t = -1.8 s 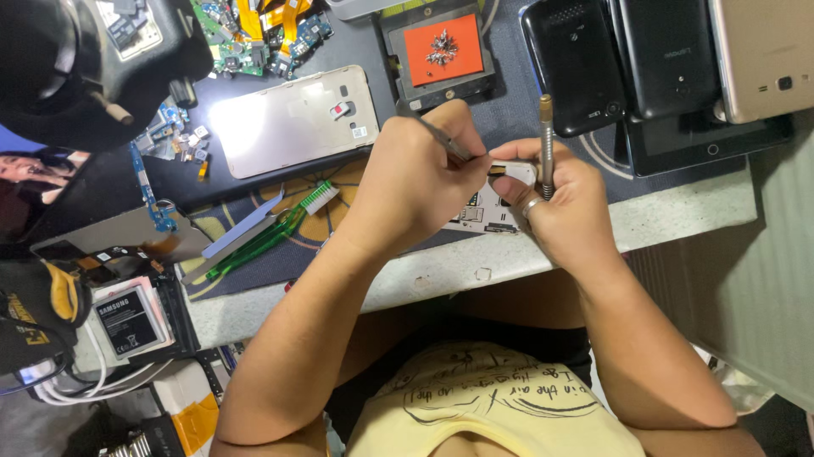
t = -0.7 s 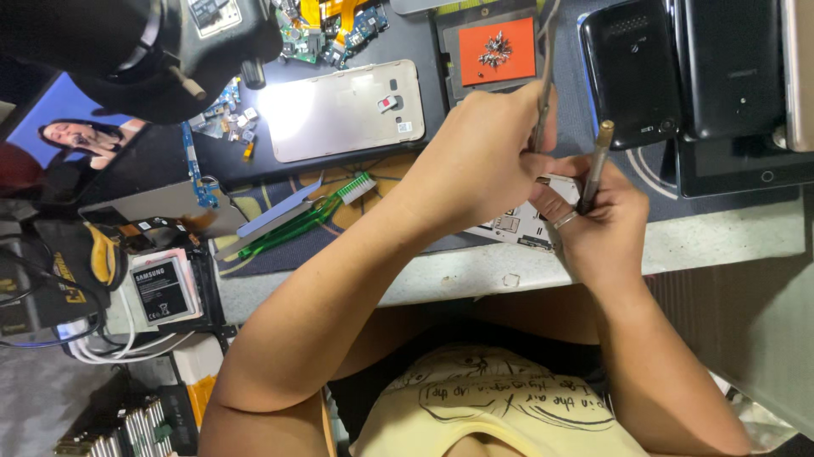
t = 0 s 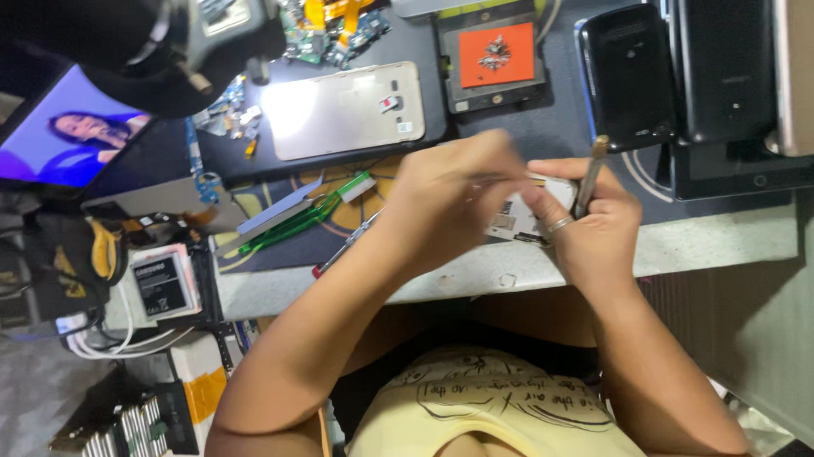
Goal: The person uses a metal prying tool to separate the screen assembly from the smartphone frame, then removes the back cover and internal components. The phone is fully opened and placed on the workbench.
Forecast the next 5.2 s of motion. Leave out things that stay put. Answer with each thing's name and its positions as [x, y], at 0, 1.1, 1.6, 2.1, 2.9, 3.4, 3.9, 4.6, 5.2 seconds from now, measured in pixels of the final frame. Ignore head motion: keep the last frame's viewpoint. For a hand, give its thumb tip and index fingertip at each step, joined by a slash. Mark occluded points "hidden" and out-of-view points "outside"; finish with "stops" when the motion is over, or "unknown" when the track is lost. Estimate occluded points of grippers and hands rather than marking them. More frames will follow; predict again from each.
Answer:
smartphone body: [514, 212] [485, 237] [466, 226] [492, 187] [508, 208] [508, 207] [508, 207] [496, 206] [496, 206]
black phone screen panel: hidden [486, 232] [466, 224] [492, 185] [508, 208] [506, 207] [506, 207] [492, 205] [492, 205]
metal prying tool: [477, 185] [466, 299] [455, 296] [497, 299] [397, 292] [436, 318] [337, 281] [411, 312] [417, 313]
metal-handled brush: [590, 179] [590, 239] [599, 202] [584, 187] [514, 157] [466, 268] [358, 216] [350, 224] [350, 224]
left hand: [520, 183]/[518, 177] [468, 271]/[482, 247] [455, 269]/[465, 251] [491, 267]/[506, 245] [427, 238]/[420, 228] [457, 286]/[463, 258] [338, 237]/[326, 230] [433, 271]/[431, 264] [430, 277]/[436, 266]
right hand: [529, 193]/[542, 173] [546, 223]/[550, 216] [560, 205]/[562, 195] [527, 208]/[544, 183] [517, 170]/[500, 137] [482, 281]/[474, 258] [480, 246]/[503, 176] [478, 239]/[499, 183] [474, 237]/[501, 183]

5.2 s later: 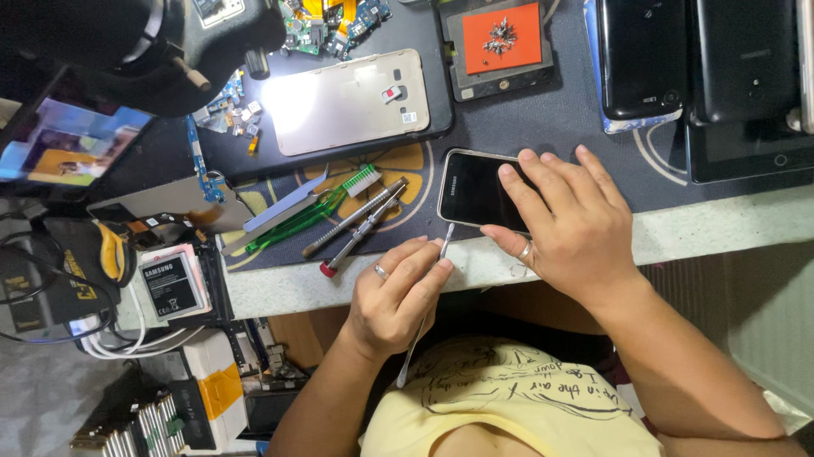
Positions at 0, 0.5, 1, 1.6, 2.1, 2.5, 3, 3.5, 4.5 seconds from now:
smartphone body: [504, 194] [503, 199] [501, 197] [504, 194] [509, 199] [513, 203] [518, 203] [517, 209] [504, 202]
black phone screen panel: [500, 193] [499, 199] [497, 196] [501, 190] [509, 189] [510, 160] [533, 145] [540, 147] [571, 143]
metal prying tool: [426, 306] [439, 308] [414, 296] [421, 292] [431, 287] [439, 263] [440, 263] [438, 263] [418, 269]
small orange-black flex cable: hidden hidden hidden hidden hidden hidden [578, 222] [575, 236] [516, 263]
left hand: [438, 269]/[444, 257] [455, 273]/[457, 256] [437, 248]/[446, 238] [444, 248]/[448, 234] [439, 246]/[449, 230] [442, 237]/[450, 222] [445, 231]/[449, 221] [445, 229]/[447, 224] [444, 225]/[441, 212]
right hand: [483, 227]/[509, 170] [476, 236]/[507, 168] [481, 229]/[504, 172] [486, 228]/[505, 171] [498, 232]/[519, 171] [514, 191]/[522, 166] [545, 125]/[535, 119] [559, 125]/[551, 122] [607, 131]/[576, 132]

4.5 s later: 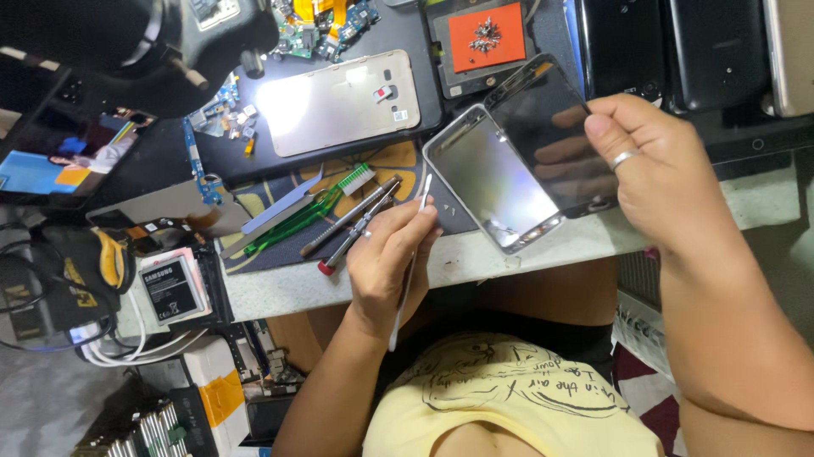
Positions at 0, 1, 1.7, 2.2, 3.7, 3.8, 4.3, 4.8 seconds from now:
smartphone body: [493, 179] [493, 179] [493, 179] [493, 179] [468, 194] [464, 192] [454, 191] [454, 191]
black phone screen panel: [558, 137] [556, 157] [577, 165] [572, 152] [562, 151] stops
metal prying tool: [410, 264] [446, 260] [431, 312] [453, 303] [382, 288] [385, 293] [415, 329] [409, 331]
small orange-black flex cable: [534, 235] [534, 235] [534, 235] [534, 235] [486, 254] [478, 253] [455, 256] [455, 256]
left hand: [435, 220]/[431, 207] [457, 231]/[459, 219] [451, 266]/[451, 261] [466, 283]/[472, 270] [411, 252]/[402, 247] [415, 256]/[402, 256] [436, 302]/[434, 295] [428, 302]/[427, 294]
right hand: [593, 124]/[563, 127] [597, 145]/[571, 150] [598, 188]/[592, 139] [587, 178]/[611, 125] [464, 270]/[503, 196] [473, 277]/[500, 204] [487, 263]/[502, 232] [562, 232]/[538, 212]

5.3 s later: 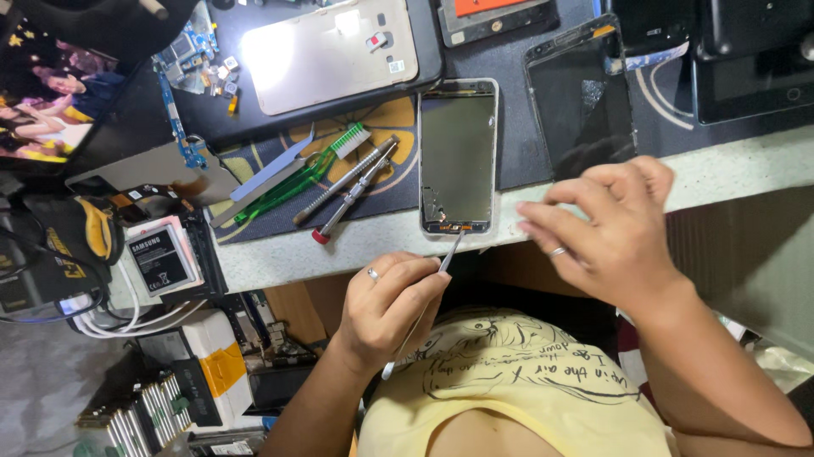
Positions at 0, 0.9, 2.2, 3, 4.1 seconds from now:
metal prying tool: [424, 305] [427, 298] [462, 300] [396, 314] [411, 297]
small orange-black flex cable: [458, 227] [458, 227] [458, 227] [458, 227] [477, 226]
left hand: [441, 280]/[439, 274] [452, 277]/[453, 269] [473, 287]/[460, 295] [417, 277]/[412, 281] [433, 285]/[429, 274]
right hand: [530, 228]/[528, 211] [493, 242]/[500, 215] [491, 242]/[493, 219] [494, 246]/[489, 230] [498, 243]/[471, 222]

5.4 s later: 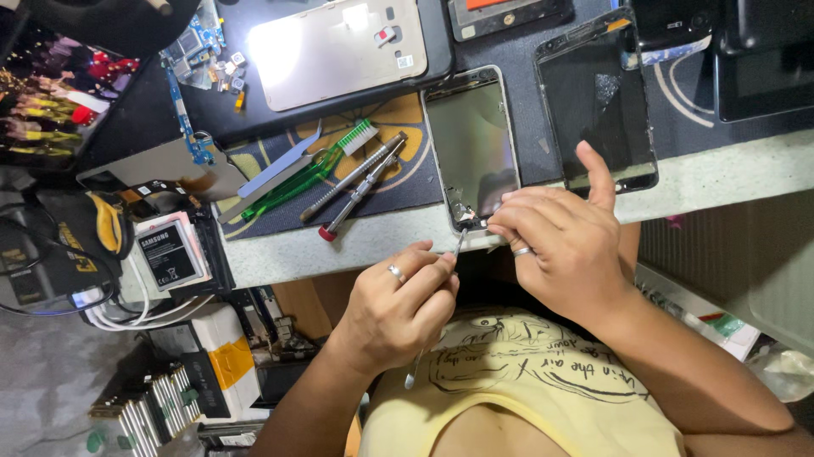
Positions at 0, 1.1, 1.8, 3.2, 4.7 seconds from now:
metal prying tool: [436, 307] [437, 305] [425, 305] [427, 294] [423, 296]
small orange-black flex cable: [485, 222] [527, 212] [578, 185] [602, 133] [598, 130]
left hand: [455, 279]/[441, 288] [450, 285]/[438, 291] [442, 278]/[441, 273] [445, 284]/[446, 275] [430, 291]/[436, 266]
right hand: [505, 221]/[502, 223] [544, 201]/[543, 203] [613, 173]/[610, 176] [587, 171]/[598, 164] [467, 232]/[471, 200]

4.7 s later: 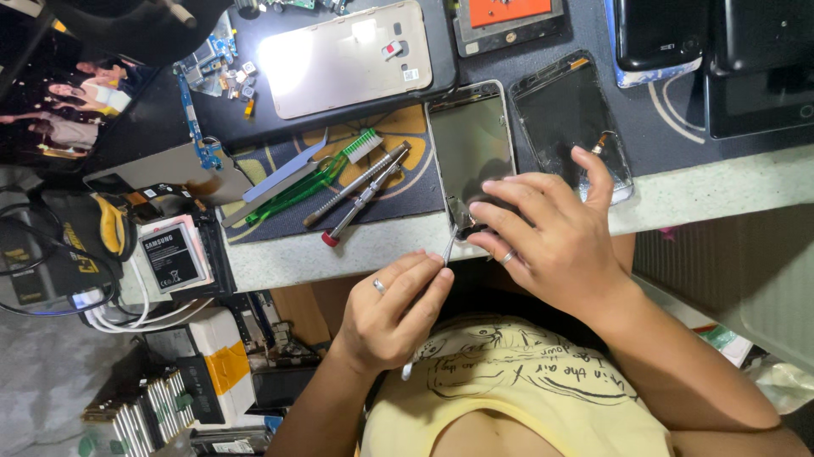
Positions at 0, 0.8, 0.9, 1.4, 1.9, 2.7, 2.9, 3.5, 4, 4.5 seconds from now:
smartphone body: [473, 160] [475, 159] [476, 158] [476, 155] [477, 156] [475, 158] [475, 161] [479, 162] [493, 177] [496, 180]
metal prying tool: [431, 301] [425, 300] [427, 298] [442, 292] [433, 296] [433, 294] [432, 302] [411, 314] [384, 278] [356, 248]
left hand: [437, 297]/[445, 271] [435, 286]/[438, 275] [438, 287]/[441, 271] [452, 284]/[449, 274] [441, 280]/[447, 269] [443, 280]/[449, 271] [443, 282]/[447, 274] [432, 289]/[428, 286] [407, 252]/[399, 250] [381, 220]/[371, 217]
right hand: [474, 240]/[478, 209] [481, 225]/[485, 217] [482, 225]/[487, 218] [481, 221]/[488, 213] [488, 219]/[492, 209] [495, 223]/[498, 208] [527, 219]/[522, 207] [462, 239]/[506, 158] [527, 249]/[504, 171] [511, 259]/[518, 134]

